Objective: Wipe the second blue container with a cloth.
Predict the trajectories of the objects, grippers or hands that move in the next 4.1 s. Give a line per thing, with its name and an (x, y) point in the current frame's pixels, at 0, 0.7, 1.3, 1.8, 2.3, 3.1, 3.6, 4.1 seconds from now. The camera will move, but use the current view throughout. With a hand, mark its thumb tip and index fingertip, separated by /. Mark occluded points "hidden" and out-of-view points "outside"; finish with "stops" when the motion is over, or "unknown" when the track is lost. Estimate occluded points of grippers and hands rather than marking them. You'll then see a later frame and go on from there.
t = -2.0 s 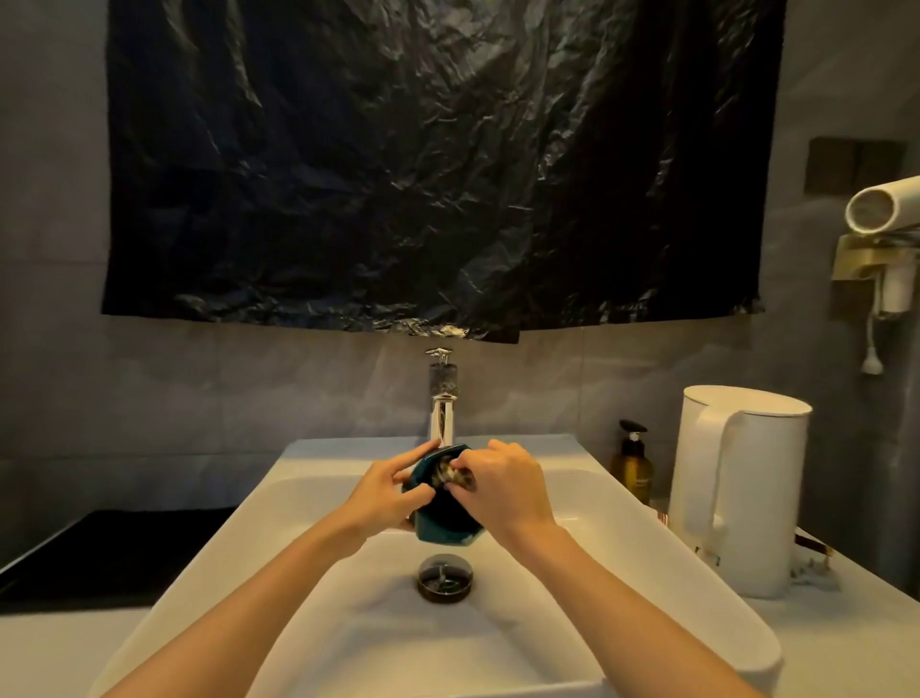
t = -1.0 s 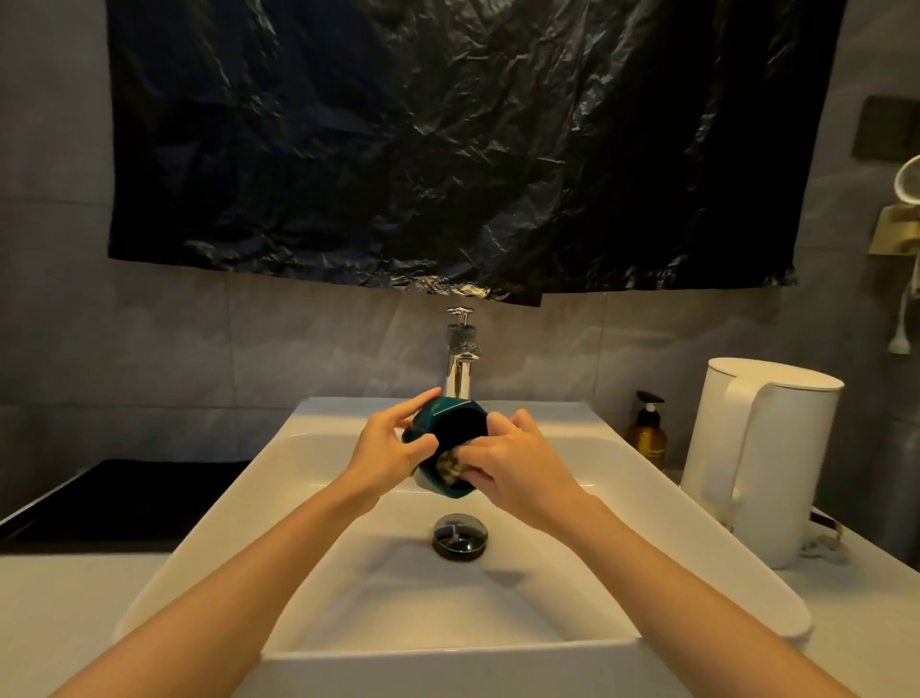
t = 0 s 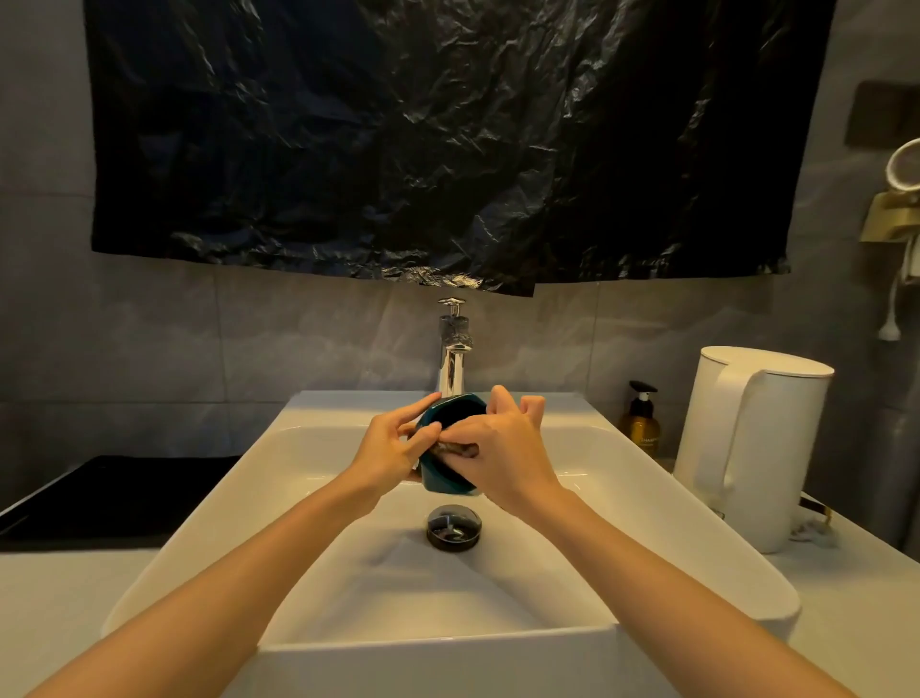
teal faceted ceramic container: (451, 445) (438, 430) (441, 434) (445, 439) (441, 430) (426, 420) (440, 423) (438, 433)
beige and brown checkered cloth: (454, 448) (437, 455) (453, 473) (461, 471) (476, 489) (458, 421) (474, 420) (469, 439)
left hand: (439, 424)/(439, 391) (415, 418)/(419, 372) (418, 420)/(424, 375) (424, 423)/(431, 382) (420, 419)/(424, 371) (408, 406)/(402, 369) (427, 411)/(420, 364) (423, 415)/(417, 371)
right hand: (436, 444)/(433, 436) (453, 466)/(450, 466) (439, 465)/(430, 466) (437, 443)/(432, 443) (447, 443)/(458, 436) (459, 437)/(442, 415) (469, 428)/(471, 419) (466, 433)/(465, 434)

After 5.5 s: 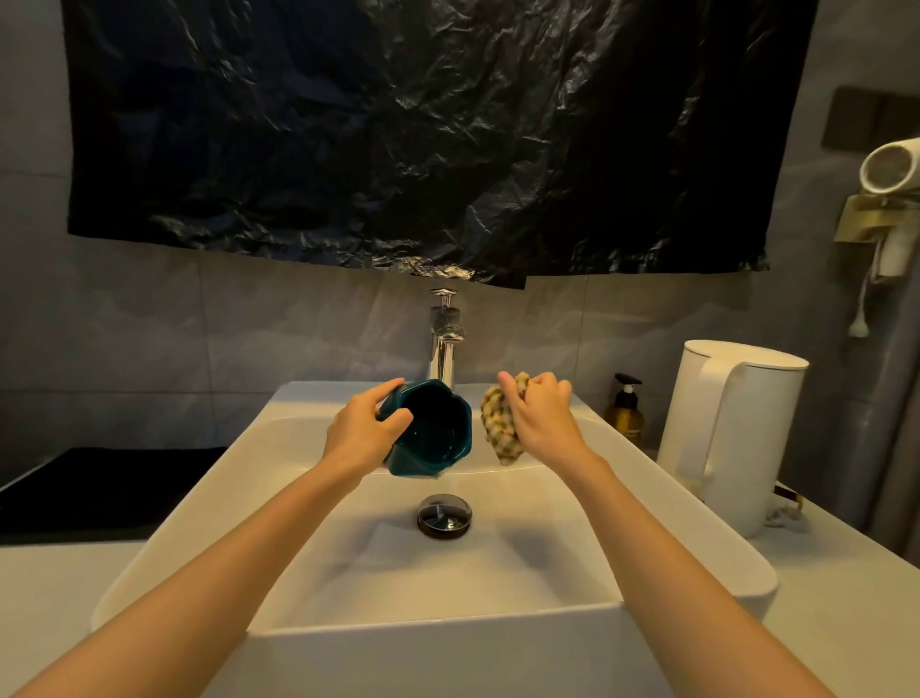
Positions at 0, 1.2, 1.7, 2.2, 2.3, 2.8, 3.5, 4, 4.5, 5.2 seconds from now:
teal faceted ceramic container: (425, 427) (430, 433) (433, 430) (423, 428) (424, 430) (434, 422) (453, 438) (453, 462) (442, 457) (449, 469)
beige and brown checkered cloth: (502, 420) (494, 421) (492, 454) (477, 440) (477, 443) (477, 443) (489, 418) (480, 423) (487, 484) (497, 490)
left hand: (405, 407)/(399, 375) (407, 413)/(407, 382) (414, 409)/(413, 371) (408, 408)/(402, 369) (409, 410)/(403, 369) (417, 406)/(412, 359) (440, 422)/(440, 371) (441, 433)/(449, 391) (429, 426)/(432, 390) (437, 434)/(449, 404)
right hand: (502, 375)/(512, 387) (505, 347)/(461, 383) (465, 411)/(496, 386) (462, 413)/(487, 392) (454, 419)/(478, 396) (462, 412)/(494, 396) (481, 423)/(481, 424) (483, 427)/(478, 423) (474, 434)/(474, 446) (475, 432)/(479, 441)

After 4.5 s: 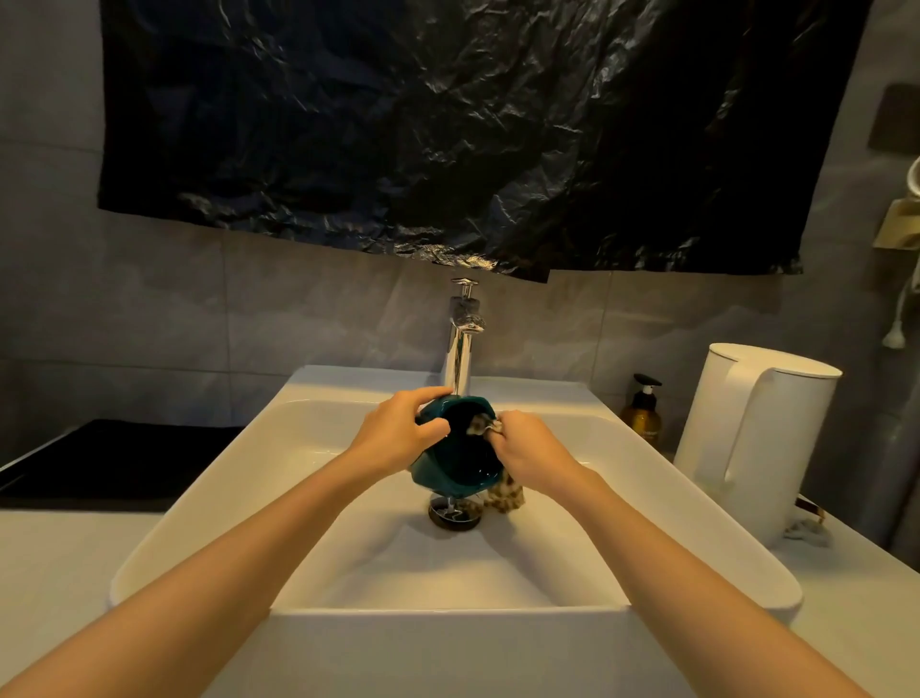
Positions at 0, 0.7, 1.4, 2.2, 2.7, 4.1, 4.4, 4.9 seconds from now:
teal faceted ceramic container: (457, 448) (463, 460) (468, 431) (460, 442) (452, 440) (466, 427) (463, 451) (457, 451)
beige and brown checkered cloth: (500, 478) (511, 484) (505, 442) (497, 457) (488, 469) (500, 482) (483, 430) (493, 492)
left hand: (445, 416)/(450, 380) (453, 425)/(466, 395) (460, 423)/(462, 382) (451, 415)/(463, 387) (442, 410)/(450, 388) (466, 420)/(459, 375) (459, 423)/(473, 393) (450, 416)/(460, 394)
right hand: (489, 426)/(488, 439) (491, 425)/(494, 434) (501, 420)/(488, 408) (496, 430)/(478, 427) (473, 450)/(462, 437) (495, 421)/(499, 430) (483, 422)/(470, 406) (479, 440)/(481, 441)

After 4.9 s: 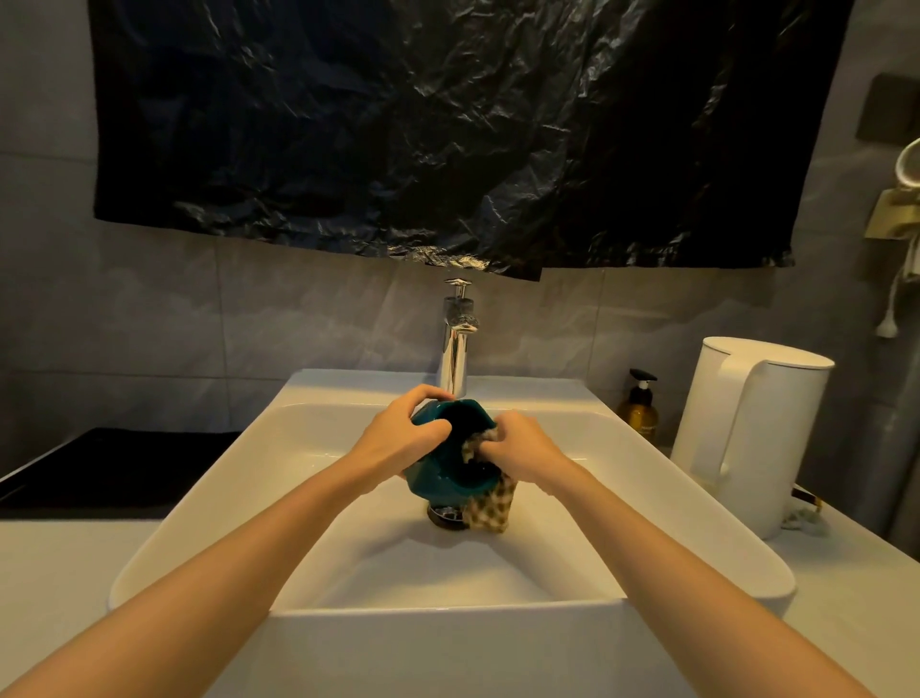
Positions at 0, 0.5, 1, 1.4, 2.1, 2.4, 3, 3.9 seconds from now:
teal faceted ceramic container: (453, 450) (462, 421) (465, 454) (433, 428) (427, 428) (425, 430) (425, 441) (431, 408)
beige and brown checkered cloth: (490, 491) (498, 474) (482, 418) (471, 447) (448, 402) (447, 404) (462, 434) (439, 350)
left hand: (445, 416)/(455, 394) (460, 420)/(450, 381) (454, 431)/(469, 396) (410, 415)/(411, 385) (417, 411)/(415, 379) (419, 409)/(415, 379) (412, 419)/(411, 399) (419, 403)/(416, 362)
right hand: (476, 439)/(478, 440) (500, 409)/(505, 424) (477, 413)/(465, 389) (453, 416)/(446, 408) (445, 382)/(445, 369) (438, 396)/(438, 382) (441, 396)/(429, 384) (455, 370)/(438, 351)

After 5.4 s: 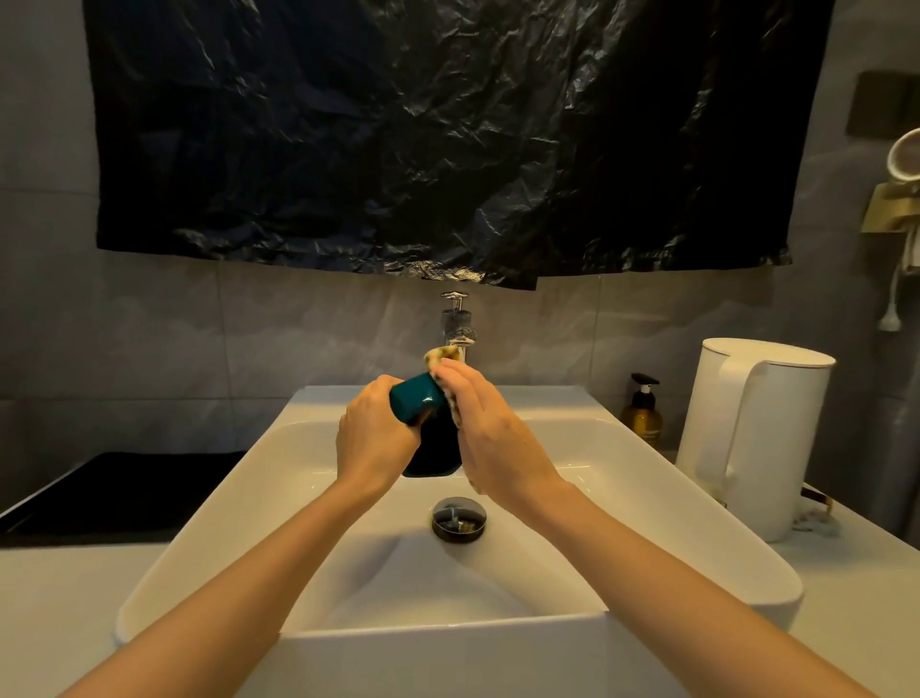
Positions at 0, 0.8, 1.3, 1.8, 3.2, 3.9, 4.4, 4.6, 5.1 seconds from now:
teal faceted ceramic container: (427, 425) (431, 418) (435, 399) (446, 433) (434, 422) (464, 430) (432, 422) (434, 422) (406, 390)
beige and brown checkered cloth: (446, 363) (448, 367) (462, 475) (446, 369) (454, 371) (471, 441) (483, 494) (479, 468) (441, 508)
left hand: (419, 408)/(408, 389) (425, 406)/(411, 383) (427, 395)/(408, 376) (443, 417)/(435, 391) (424, 415)/(414, 392) (462, 423)/(449, 395) (418, 417)/(412, 387) (423, 412)/(415, 392) (390, 381)/(377, 373)
right hand: (454, 406)/(440, 362) (452, 401)/(445, 347) (473, 388)/(476, 354) (462, 393)/(449, 365) (458, 398)/(448, 359) (483, 402)/(478, 368) (458, 408)/(457, 360) (459, 403)/(453, 357) (434, 418)/(429, 419)

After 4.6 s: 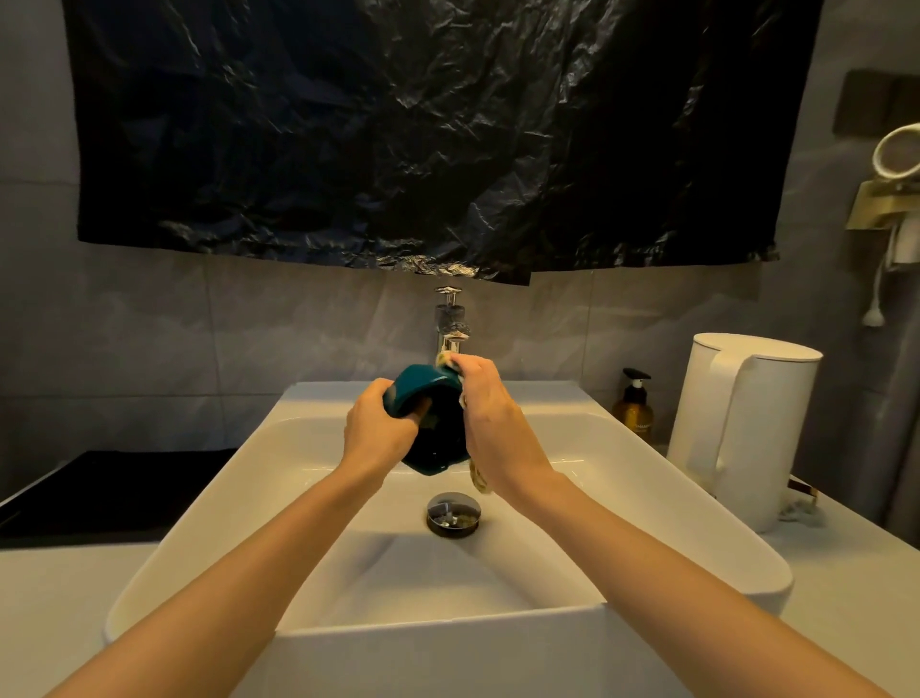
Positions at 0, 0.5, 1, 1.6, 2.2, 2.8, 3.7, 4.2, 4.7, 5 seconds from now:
teal faceted ceramic container: (428, 417) (401, 385) (448, 412) (477, 389) (413, 399) (421, 415) (407, 416) (443, 418) (435, 415) (429, 420)
beige and brown checkered cloth: (474, 463) (436, 503) (512, 499) (494, 465) (474, 429) (485, 424) (463, 445) (506, 400) (492, 378) (477, 417)
left hand: (417, 407)/(410, 387) (384, 377)/(371, 369) (437, 395)/(433, 371) (440, 389)/(469, 406) (409, 369)/(414, 373) (435, 387)/(435, 378) (412, 372)/(420, 381) (432, 380)/(451, 384) (421, 371)/(435, 376) (424, 374)/(439, 381)
right hand: (454, 398)/(447, 352) (429, 413)/(423, 415) (460, 391)/(468, 382) (485, 408)/(502, 370) (429, 406)/(451, 359) (452, 382)/(467, 355) (430, 420)/(425, 392) (490, 369)/(488, 349) (477, 372)/(482, 347) (470, 378)/(467, 349)

